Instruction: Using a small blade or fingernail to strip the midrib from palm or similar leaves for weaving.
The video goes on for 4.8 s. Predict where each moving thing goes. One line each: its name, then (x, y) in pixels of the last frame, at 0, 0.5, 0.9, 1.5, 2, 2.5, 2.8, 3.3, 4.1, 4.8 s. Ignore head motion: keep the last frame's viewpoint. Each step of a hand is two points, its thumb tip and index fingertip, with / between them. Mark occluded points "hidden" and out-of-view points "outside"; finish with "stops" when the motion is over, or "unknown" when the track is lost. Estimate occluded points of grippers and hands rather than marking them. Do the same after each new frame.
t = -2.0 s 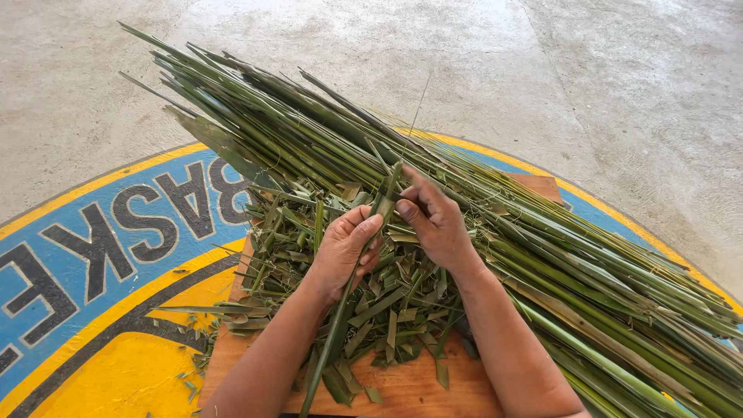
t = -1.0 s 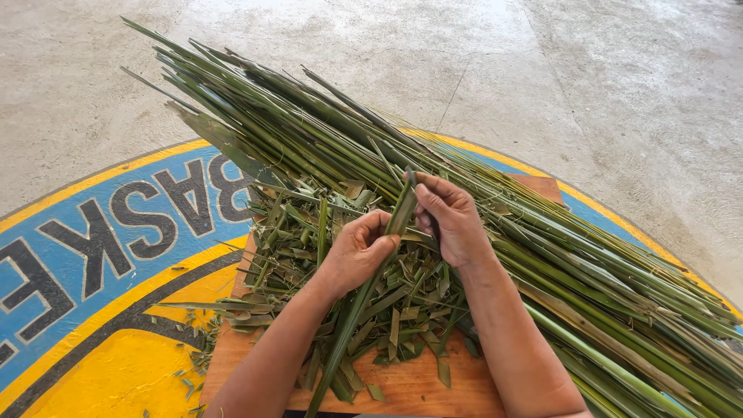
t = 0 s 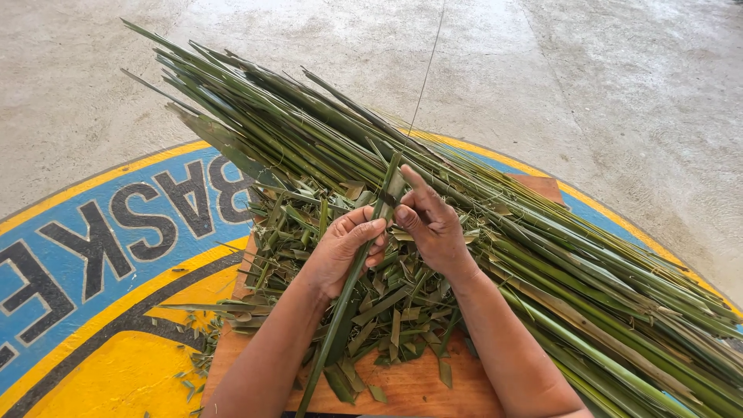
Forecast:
long green palm leaf: (349, 286) (354, 288) (348, 285) (370, 291) (357, 295) (356, 293) (344, 287) (348, 284) (340, 302) (332, 339)
small dark blade: (416, 214) (428, 204) (455, 192) (447, 205) (443, 204) (439, 207) (411, 219) (395, 223) (426, 209) (398, 222)
left hand: (377, 220)/(379, 223) (384, 221)/(383, 224) (380, 217)/(384, 228) (390, 222)/(405, 225) (388, 225)/(380, 224) (396, 233)/(399, 227) (375, 213)/(377, 205) (372, 211)/(378, 204) (379, 218)/(380, 200) (378, 224)/(377, 214)
right hand: (399, 215)/(409, 169) (399, 212)/(398, 178) (433, 180)/(427, 185) (412, 196)/(404, 188) (405, 196)/(412, 192) (408, 201)/(419, 201) (426, 182)/(397, 206) (392, 212)/(376, 198) (427, 188)/(427, 154) (391, 210)/(381, 201)

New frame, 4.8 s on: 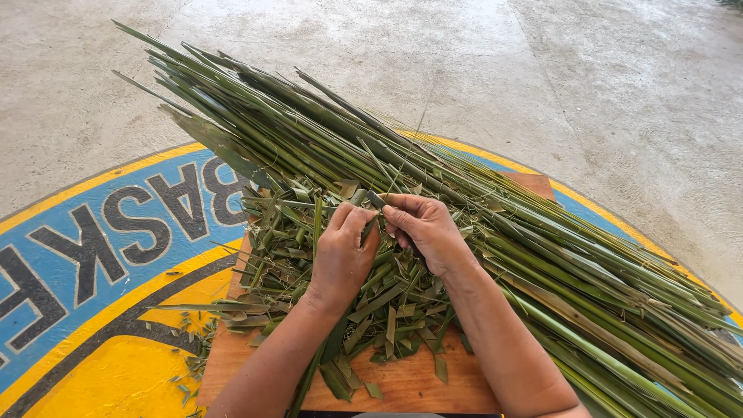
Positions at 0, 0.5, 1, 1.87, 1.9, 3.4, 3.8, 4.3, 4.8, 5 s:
long green palm leaf: (330, 339) (371, 296) (338, 301) (348, 307) (348, 307) (346, 309) (326, 300) (350, 294) stops
small dark blade: (395, 222) (463, 203) (424, 213) (479, 193) (485, 191) (505, 183) (539, 182) (426, 199) (436, 198) (436, 194)
left hand: (375, 224)/(374, 214) (389, 241)/(389, 226) (373, 214)/(377, 207) (396, 238)/(397, 230) (396, 238)/(398, 230) (394, 234)/(391, 226) (358, 199)/(356, 196) (379, 216)/(378, 214) (389, 227)/(382, 223) (389, 226)/(379, 225)
right hand: (387, 210)/(378, 202) (453, 174)/(449, 166) (409, 206)/(399, 184) (477, 165)/(470, 158) (484, 163)/(478, 155) (510, 155)/(511, 143) (567, 141)/(560, 131) (393, 203)/(393, 199) (405, 198)/(415, 191) (402, 199)/(416, 196)

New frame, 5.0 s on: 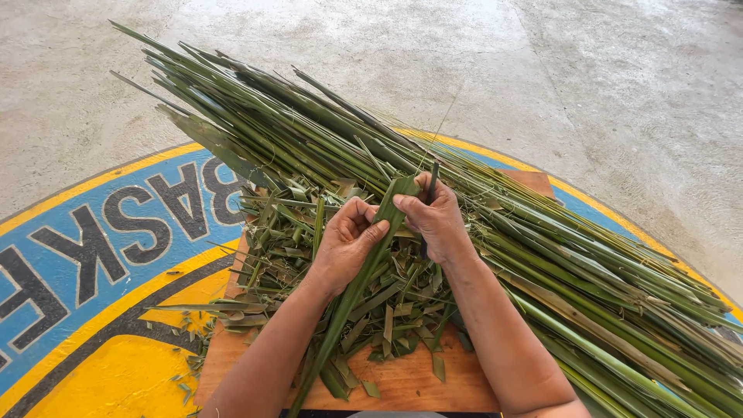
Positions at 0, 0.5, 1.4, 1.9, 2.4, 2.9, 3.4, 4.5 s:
long green palm leaf: (353, 293) (353, 296) (339, 285) (337, 290) (344, 292) (353, 283) (350, 279) (344, 282)
small dark blade: (432, 193) (418, 202) (404, 236) (409, 212) (450, 215) (431, 226) (405, 228) (430, 220)
left hand: (386, 225)/(376, 225) (386, 230)/(389, 220) (366, 207)/(369, 203) (370, 213)/(369, 207) (379, 219)/(371, 216) (382, 226)/(376, 221) (370, 213)/(366, 208) (358, 206)/(362, 211)
right hand: (398, 198)/(412, 195) (386, 202)/(399, 195) (388, 211)/(372, 190) (389, 207)/(390, 166) (438, 176)/(426, 150) (415, 194)/(397, 175) (394, 213)/(379, 194) (419, 185)/(408, 173)

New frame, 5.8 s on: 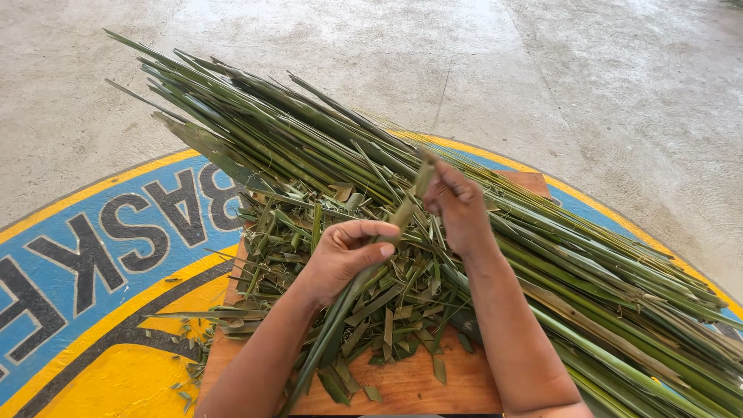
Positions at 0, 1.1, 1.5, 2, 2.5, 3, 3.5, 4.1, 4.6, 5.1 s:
long green palm leaf: (354, 290) (334, 294) (344, 303) (333, 302) (336, 301) (332, 304) (332, 303) (338, 308) (334, 304) (333, 305)
small dark blade: (439, 202) (391, 215) (457, 194) (393, 222) (396, 217) (458, 204) (404, 219) (476, 180) (414, 217) (499, 187)
left hand: (388, 251)/(394, 233) (370, 226)/(356, 219) (390, 244)/(378, 237) (373, 232)/(360, 223) (377, 236)/(363, 227) (370, 228)/(369, 227) (370, 222)/(377, 223) (381, 234)/(382, 236) (374, 226)/(376, 228) (371, 223)/(373, 226)
right hand: (427, 183)/(420, 159) (387, 220)/(371, 201) (452, 167)/(453, 140) (388, 216)/(372, 198) (391, 209)/(377, 195) (458, 168)/(450, 140) (395, 212)/(381, 201) (478, 153)/(472, 140) (404, 208)/(392, 196) (506, 150)/(501, 133)

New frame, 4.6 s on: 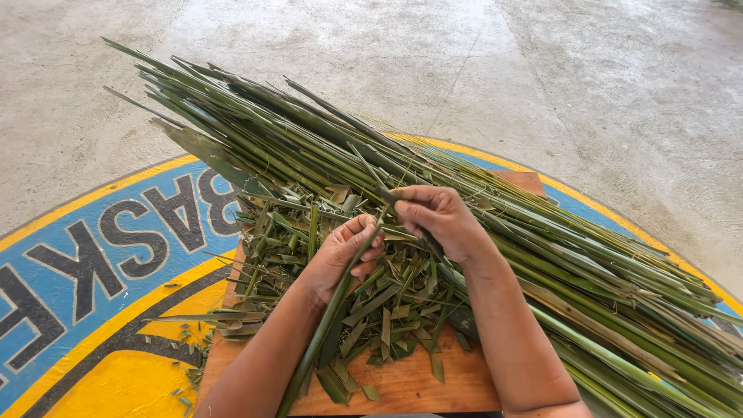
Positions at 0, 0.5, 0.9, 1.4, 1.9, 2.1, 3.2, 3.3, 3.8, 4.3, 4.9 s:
long green palm leaf: (332, 307) (331, 307) (332, 306) (334, 317) (334, 312) (336, 314) (344, 281) (342, 283) (355, 276) stops
small dark blade: (410, 218) (494, 187) (394, 218) (472, 191) (413, 220) (459, 202) (415, 224) (407, 235) (416, 218) (422, 198) (426, 202)
left hand: (371, 228)/(372, 229) (367, 225)/(370, 228) (364, 230)/(377, 223) (378, 238)/(387, 235) (368, 231)/(377, 229) (378, 234)/(389, 230) (361, 217)/(361, 205) (357, 215)/(358, 203) (366, 222)/(377, 217) (373, 225)/(375, 218) (377, 225)/(385, 216)
right hand: (400, 209)/(388, 198) (499, 150)/(494, 133) (389, 223)/(372, 207) (464, 172)/(455, 154) (405, 217)/(391, 204) (448, 180)/(437, 165) (401, 196)/(383, 180) (388, 207)/(371, 192) (405, 191)/(393, 180) (392, 191)/(392, 182) (395, 196)/(401, 193)

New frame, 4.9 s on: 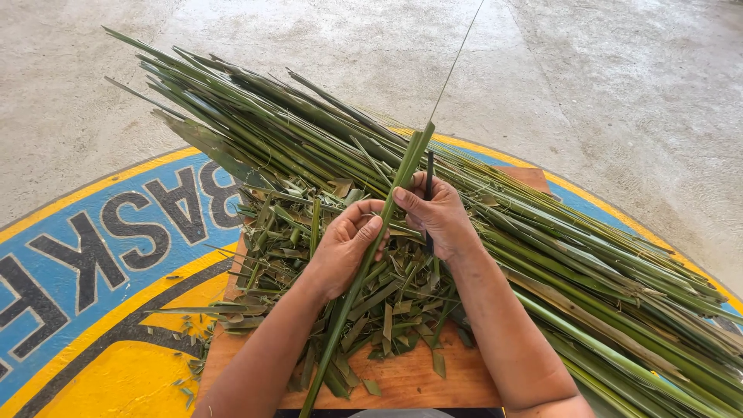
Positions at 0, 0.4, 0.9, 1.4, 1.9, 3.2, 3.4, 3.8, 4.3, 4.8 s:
long green palm leaf: (362, 272) (358, 277) (362, 277) (374, 278) (369, 285) (349, 274) (358, 254) (355, 264) (355, 262) (368, 244)
small dark blade: (430, 197) (429, 189) (422, 191) (434, 197) (434, 195) (391, 210) (415, 205) (395, 219) (393, 220) (399, 207)
left hand: (380, 220)/(389, 211) (378, 220)/(370, 203) (382, 236)/(382, 210) (387, 225)/(399, 213) (385, 229)/(380, 225) (360, 220)/(358, 219) (367, 222)/(363, 220) (361, 221)/(356, 215) (364, 223)/(355, 219) (377, 234)/(368, 235)
right hand: (399, 191)/(405, 188) (397, 191)/(407, 191) (394, 201)/(400, 188) (410, 183)/(409, 187) (407, 184)/(409, 183) (380, 216)/(368, 191) (404, 213)/(391, 178) (383, 228)/(370, 189) (380, 229)/(371, 192) (382, 211)/(376, 193)

